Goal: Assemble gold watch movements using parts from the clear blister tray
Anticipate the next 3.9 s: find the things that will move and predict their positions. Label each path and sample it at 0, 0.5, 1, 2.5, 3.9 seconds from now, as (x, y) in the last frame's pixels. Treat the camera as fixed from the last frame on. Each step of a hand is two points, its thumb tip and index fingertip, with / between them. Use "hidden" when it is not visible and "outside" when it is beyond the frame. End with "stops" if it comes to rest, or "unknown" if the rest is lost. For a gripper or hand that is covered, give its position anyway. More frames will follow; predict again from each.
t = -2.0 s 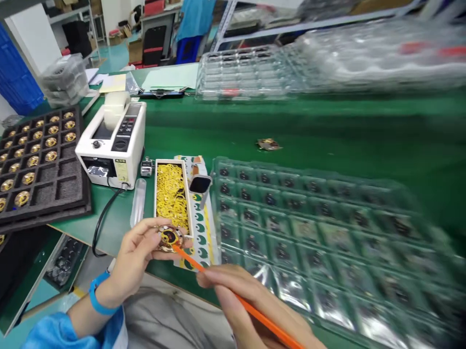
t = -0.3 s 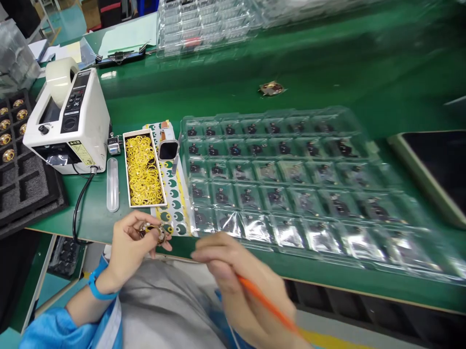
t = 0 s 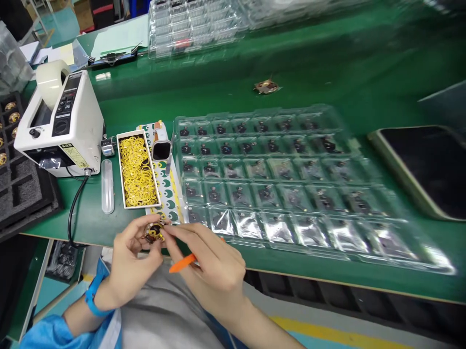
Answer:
gold watch case: (154, 232) (134, 219) (116, 217) (155, 239) (150, 223)
orange plastic stick tool: (186, 262) (195, 226) (246, 219) (221, 300) (182, 236)
round metal watch case back: hidden hidden hidden (166, 254) (147, 223)
left hand: (161, 241)/(161, 218) (140, 230)/(135, 207) (120, 220)/(115, 205) (156, 246)/(163, 234) (157, 225)/(154, 216)
right hand: (169, 233)/(163, 233) (159, 222)/(164, 235) (250, 212)/(237, 208) (186, 258)/(161, 255) (162, 220)/(164, 226)

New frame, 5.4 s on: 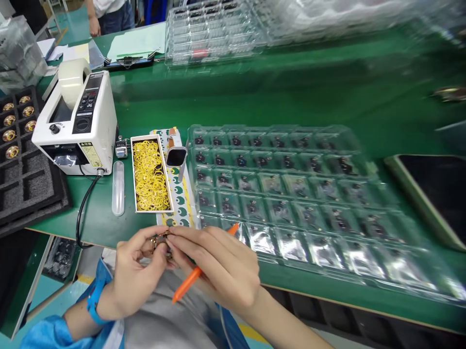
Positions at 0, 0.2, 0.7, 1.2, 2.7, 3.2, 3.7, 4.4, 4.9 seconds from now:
gold watch case: (159, 243) (159, 243) (160, 247) (159, 247) hidden (198, 245) (203, 264) (197, 259) (198, 261)
orange plastic stick tool: (204, 265) (204, 264) (203, 265) (222, 269) hidden (238, 245) (244, 269) (237, 262) (246, 257)
round metal watch case back: (159, 242) (158, 242) (159, 246) (157, 246) hidden (197, 246) (202, 265) (196, 260) (197, 262)
left hand: (168, 245)/(173, 232) (165, 245)/(169, 232) (163, 247)/(169, 232) (168, 240)/(157, 240) (60, 152)/(67, 164) (161, 224)/(154, 251) (197, 268)/(191, 288) (186, 257)/(175, 276) (235, 276)/(235, 257)
right hand: (175, 243)/(169, 240) (174, 244)/(168, 243) (178, 249)/(168, 243) (183, 245)/(178, 236) unknown

